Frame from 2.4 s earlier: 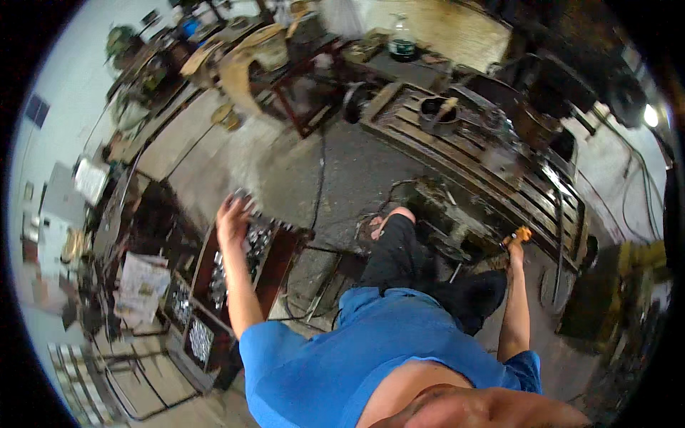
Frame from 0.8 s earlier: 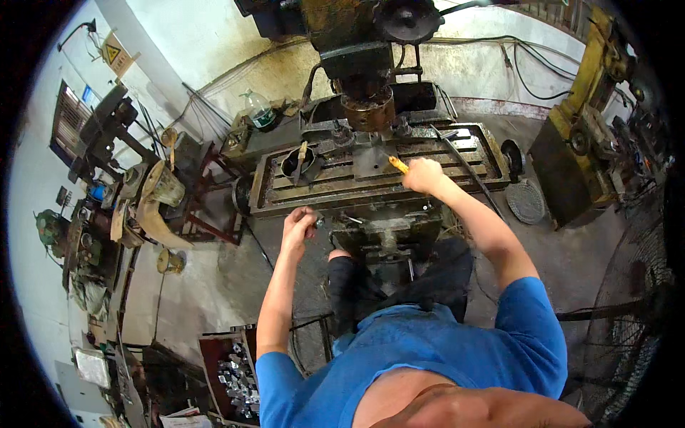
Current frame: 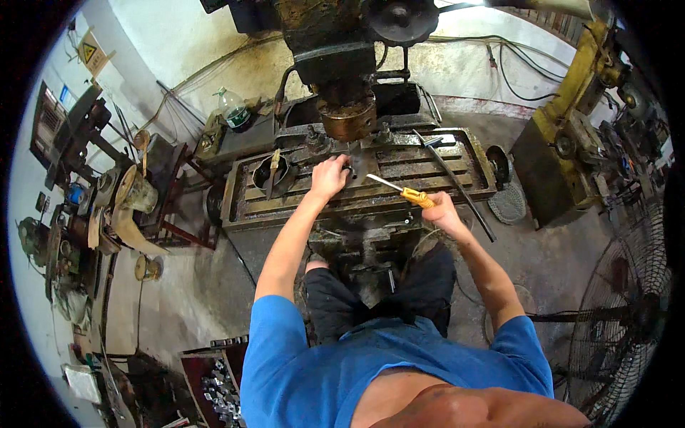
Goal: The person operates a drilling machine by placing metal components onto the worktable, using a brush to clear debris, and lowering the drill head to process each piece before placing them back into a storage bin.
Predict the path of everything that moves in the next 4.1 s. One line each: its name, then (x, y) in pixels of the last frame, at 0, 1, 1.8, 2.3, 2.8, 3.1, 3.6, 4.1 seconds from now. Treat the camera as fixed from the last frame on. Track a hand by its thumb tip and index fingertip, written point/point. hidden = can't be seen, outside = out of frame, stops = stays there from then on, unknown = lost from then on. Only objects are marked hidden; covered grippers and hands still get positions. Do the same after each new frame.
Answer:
yellow-handled screwdriver: (410, 195) (413, 212) stops
wooden-handled brush: (273, 169) (273, 169) (273, 169) (273, 169) (271, 168) (265, 182) (247, 199) (276, 189)
long drill feed lever: (527, 3) (531, 4) (522, 72) (513, 81) (509, 70) (510, 71) (508, 68) (509, 79)
small metal component: (347, 168) (350, 148) (350, 150) (346, 150) hidden hidden hidden hidden
left hand: (349, 171)/(346, 163) (353, 155)/(342, 152) (352, 154)/(339, 154) (350, 155)/(338, 152) (273, 189)/(268, 179) (263, 187)/(264, 183) (238, 208)/(240, 201) (259, 198)/(264, 198)
right hand: (425, 212)/(417, 205) (595, 26)/outside (561, 124)/(557, 116) (547, 140)/(547, 134) (553, 128)/(551, 122) (552, 126)/(551, 120) (554, 130)/(551, 122) (547, 138)/(547, 134)

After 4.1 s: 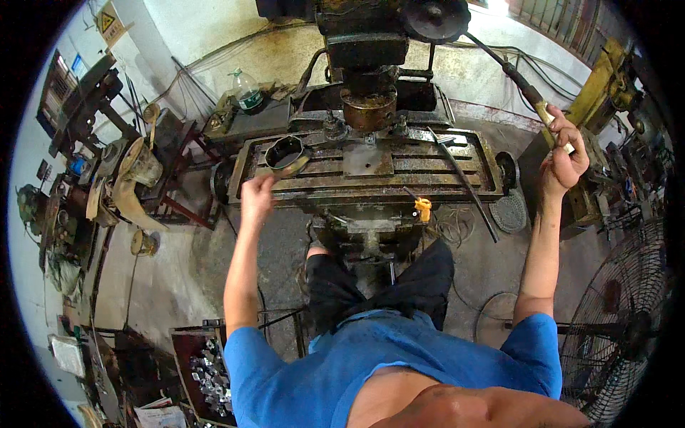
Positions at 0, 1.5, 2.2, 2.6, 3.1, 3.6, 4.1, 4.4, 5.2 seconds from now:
yellow-handled screwdriver: (422, 205) (422, 205) (422, 205) (422, 205) (422, 205) (422, 205) (419, 203) (412, 186) (385, 221)
wooden-handled brush: (289, 169) (293, 146) stops
long drill feed lever: (527, 89) (507, 105) (511, 103) (523, 84) (526, 42) (582, 39) stops
small metal component: hidden hidden hidden hidden hidden hidden (174, 287) (230, 236) (309, 212)
left hand: (271, 177)/(276, 177) (292, 170)/(286, 158) (176, 322)/(170, 323) (211, 347)/(204, 345) (208, 341)/(203, 339) (204, 342)/(195, 343) (165, 293)/(169, 286) (221, 234)/(225, 235) (303, 202)/(307, 205)
right hand: (559, 145)/(560, 141) (539, 164)/(537, 164) (564, 133)/(558, 117) (575, 112)/(570, 94) (599, 73)/(586, 54) (450, 221)/(448, 211) (418, 223)/(419, 214) (423, 216)/(426, 202) (417, 244)/(420, 237)

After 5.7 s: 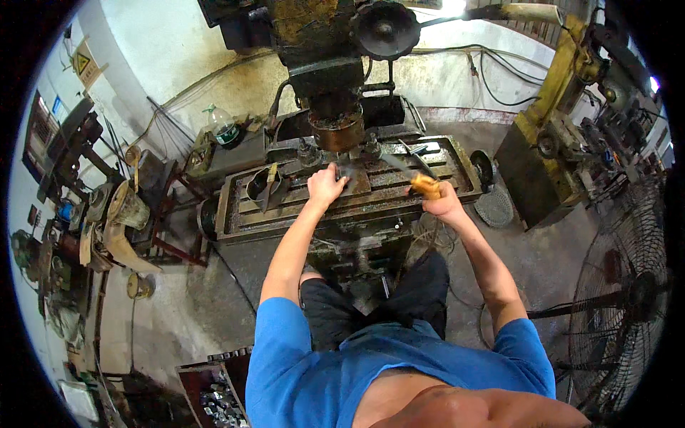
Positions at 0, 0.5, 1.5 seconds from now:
yellow-handled screwdriver: (420, 182) (403, 218) (403, 218)
long drill feed lever: (514, 12) (514, 12) (454, 70)
right hand: (422, 207)/(413, 201) (419, 233)/(419, 225) (542, 122)/(529, 97)

